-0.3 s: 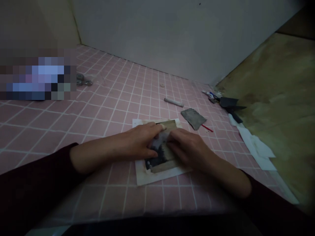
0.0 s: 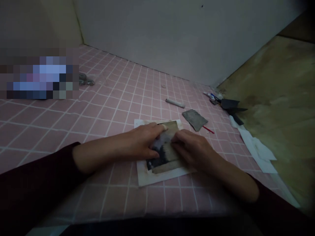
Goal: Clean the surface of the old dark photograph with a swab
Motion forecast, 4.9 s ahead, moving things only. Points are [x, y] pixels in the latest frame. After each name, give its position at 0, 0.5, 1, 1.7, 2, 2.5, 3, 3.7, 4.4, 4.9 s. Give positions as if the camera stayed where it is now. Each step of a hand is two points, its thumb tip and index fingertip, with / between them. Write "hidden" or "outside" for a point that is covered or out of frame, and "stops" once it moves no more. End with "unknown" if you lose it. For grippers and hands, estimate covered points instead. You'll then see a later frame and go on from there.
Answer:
small cotton swab: [172, 141] [162, 133] [164, 134] [157, 133] [164, 136] [160, 136] [171, 139] [165, 135] [157, 134] [168, 139]
left hand: [157, 156]/[158, 143] [156, 155]/[158, 142] [157, 152]/[157, 141] [156, 149]/[159, 135] [156, 149]/[159, 134] [156, 149]/[159, 135] [156, 150]/[157, 136] stops

